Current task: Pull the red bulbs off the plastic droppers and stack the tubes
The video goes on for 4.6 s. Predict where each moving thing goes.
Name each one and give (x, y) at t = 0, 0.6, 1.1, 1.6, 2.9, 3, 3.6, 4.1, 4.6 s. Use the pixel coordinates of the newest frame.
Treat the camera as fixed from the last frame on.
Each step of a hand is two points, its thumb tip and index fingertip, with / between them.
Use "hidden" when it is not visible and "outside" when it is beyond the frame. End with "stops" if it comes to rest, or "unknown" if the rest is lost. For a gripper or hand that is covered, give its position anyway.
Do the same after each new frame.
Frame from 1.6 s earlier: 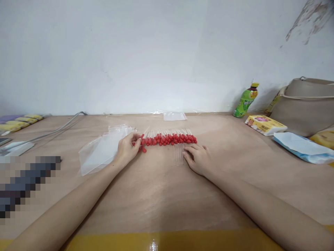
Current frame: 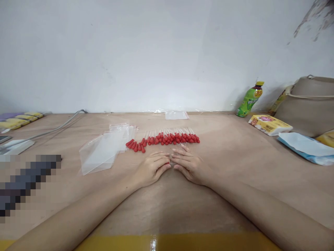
red rubber bulb: (168, 164) (157, 150) (149, 139) (126, 137) hidden hidden hidden hidden hidden
clear dropper tube: (173, 164) (172, 168) (178, 150) (175, 147) hidden hidden hidden hidden hidden
red rubber bulb: hidden hidden hidden (145, 142) (141, 138) (139, 135) (166, 161) (168, 164) hidden
clear dropper tube: hidden hidden hidden (148, 134) (147, 131) (144, 126) (176, 161) (171, 164) (171, 167)
left hand: (169, 166)/(173, 164) (166, 169)/(172, 169) (145, 145)/(151, 142) (130, 137)/(131, 129) (138, 137)/(137, 140) (137, 135)/(136, 137) (159, 163)/(163, 161) (167, 166)/(171, 162) (167, 169)/(169, 169)
right hand: (176, 167)/(169, 162) (178, 171)/(170, 166) (186, 154)/(180, 147) (176, 151)/(174, 154) (180, 152)/(180, 151) (182, 151)/(182, 147) (177, 162)/(174, 158) (173, 167)/(168, 162) (175, 170)/(170, 168)

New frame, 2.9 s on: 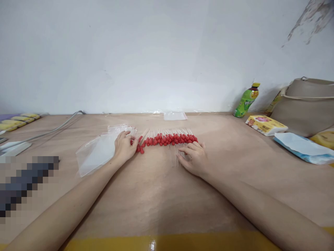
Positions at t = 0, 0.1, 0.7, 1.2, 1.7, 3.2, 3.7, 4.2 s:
red rubber bulb: (140, 139) (138, 136) (164, 162) (166, 165) hidden (129, 142) hidden hidden
clear dropper tube: (146, 132) (143, 128) (174, 161) (170, 165) (169, 168) (174, 153) hidden hidden
red rubber bulb: hidden hidden (144, 144) (144, 144) (144, 144) (144, 144) (145, 142) (148, 136)
clear dropper tube: hidden hidden hidden hidden hidden (147, 136) (149, 135) (155, 130)
left hand: (137, 138)/(136, 141) (135, 136)/(135, 138) (157, 164)/(162, 162) (166, 167)/(170, 163) (165, 170)/(168, 170) (136, 141)/(134, 142) (152, 142)/(150, 141) (146, 138)/(146, 137)
right hand: (179, 153)/(179, 152) (181, 152)/(180, 148) (176, 163)/(173, 159) (171, 168)/(167, 162) (174, 170)/(169, 169) (176, 153)/(174, 153) (167, 165)/(172, 157) (173, 158)/(175, 153)

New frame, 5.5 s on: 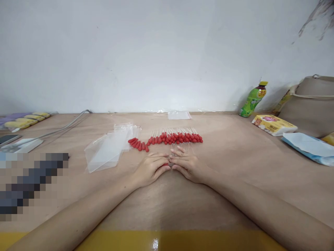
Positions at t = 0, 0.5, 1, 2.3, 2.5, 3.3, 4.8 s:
red rubber bulb: (169, 165) hidden hidden (131, 141) (131, 141) hidden hidden
clear dropper tube: (172, 165) (171, 166) (172, 167) (175, 151) (174, 153) hidden hidden
red rubber bulb: (149, 142) (149, 142) (149, 142) (149, 142) (149, 142) (151, 140) (166, 164)
clear dropper tube: hidden hidden hidden (152, 134) (152, 134) (152, 133) (171, 164)
left hand: (169, 168)/(172, 165) (167, 168)/(170, 169) (166, 168)/(170, 169) (136, 141)/(135, 140) (136, 141)/(135, 140) (153, 138)/(148, 142) (166, 166)/(169, 164)
right hand: (174, 167)/(167, 163) (176, 169)/(169, 166) (177, 169)/(171, 165) (176, 157)/(177, 152) (173, 161)/(175, 153) (174, 170)/(173, 163) (174, 167)/(169, 164)

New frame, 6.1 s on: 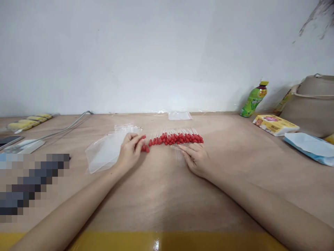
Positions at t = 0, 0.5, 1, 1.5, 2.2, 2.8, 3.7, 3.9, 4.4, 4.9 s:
red rubber bulb: (143, 137) (135, 140) hidden hidden hidden hidden hidden hidden hidden hidden
red rubber bulb: (150, 143) (150, 143) (150, 143) (150, 143) (145, 136) (160, 158) (163, 162) (163, 163) (160, 163) (141, 134)
clear dropper tube: hidden (153, 136) (153, 136) (153, 136) (149, 129) (168, 159) (167, 162) (168, 163) (168, 163) (172, 146)
left hand: (142, 141)/(146, 138) (138, 142)/(135, 142) (141, 142)/(139, 143) (147, 143)/(143, 143) (148, 134)/(144, 138) (159, 160)/(158, 160) (163, 163)/(166, 161) (163, 164)/(165, 164) (160, 164)/(163, 164) (140, 138)/(144, 132)
right hand: (184, 152)/(179, 147) (180, 151)/(175, 151) (170, 166)/(173, 159) (170, 168)/(171, 156) (176, 162)/(175, 153) (171, 165)/(169, 156) (172, 164)/(167, 161) (173, 165)/(168, 163) (177, 164)/(168, 163) (177, 149)/(173, 145)

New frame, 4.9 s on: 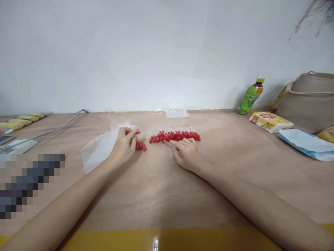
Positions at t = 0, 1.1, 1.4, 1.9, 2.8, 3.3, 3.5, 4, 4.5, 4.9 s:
red rubber bulb: (137, 132) (132, 140) hidden hidden hidden hidden hidden hidden hidden hidden
red rubber bulb: (151, 140) (151, 140) (151, 140) (150, 139) (159, 158) (161, 161) (161, 162) (157, 163) (134, 137) (134, 142)
clear dropper tube: (153, 132) (153, 132) (153, 132) (152, 132) (167, 158) (165, 160) (165, 162) (164, 163) (173, 144) (171, 147)
left hand: (136, 136)/(141, 130) (138, 140)/(138, 137) (148, 141)/(146, 140) (148, 134)/(146, 140) (160, 159)/(162, 154) (162, 161)/(165, 160) (161, 163)/(163, 163) (157, 163)/(158, 164) (132, 140)/(138, 134) (137, 143)/(140, 143)
right hand: (174, 147)/(170, 143) (161, 162)/(162, 153) (163, 161)/(160, 150) (178, 147)/(175, 145) (171, 158)/(167, 156) (168, 162)/(164, 160) (169, 164)/(165, 162) (173, 164)/(167, 162) (177, 146)/(174, 143) (173, 148)/(172, 149)

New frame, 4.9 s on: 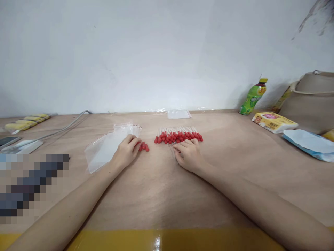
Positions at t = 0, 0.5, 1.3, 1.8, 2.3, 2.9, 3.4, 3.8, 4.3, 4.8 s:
red rubber bulb: (156, 140) (156, 140) (156, 139) (157, 142) (162, 159) (165, 162) (164, 164) (163, 165) (162, 164) (128, 131)
clear dropper tube: (158, 132) (158, 132) (158, 132) (169, 136) (171, 159) (169, 162) (168, 164) (169, 165) (168, 165) (176, 145)
left hand: (139, 143)/(142, 144) (141, 146)/(143, 145) (157, 136)/(151, 139) (151, 145)/(149, 147) (162, 162)/(161, 158) (164, 164)/(167, 162) (163, 165)/(165, 167) (162, 167)/(165, 168) (158, 165)/(162, 167) (129, 134)/(131, 131)
right hand: (176, 149)/(174, 150) (166, 161)/(170, 155) (165, 167)/(167, 153) (179, 150)/(181, 135) (173, 162)/(170, 158) (172, 164)/(168, 162) (174, 167)/(168, 165) (175, 168)/(170, 165) (181, 165)/(173, 163) (180, 148)/(174, 143)

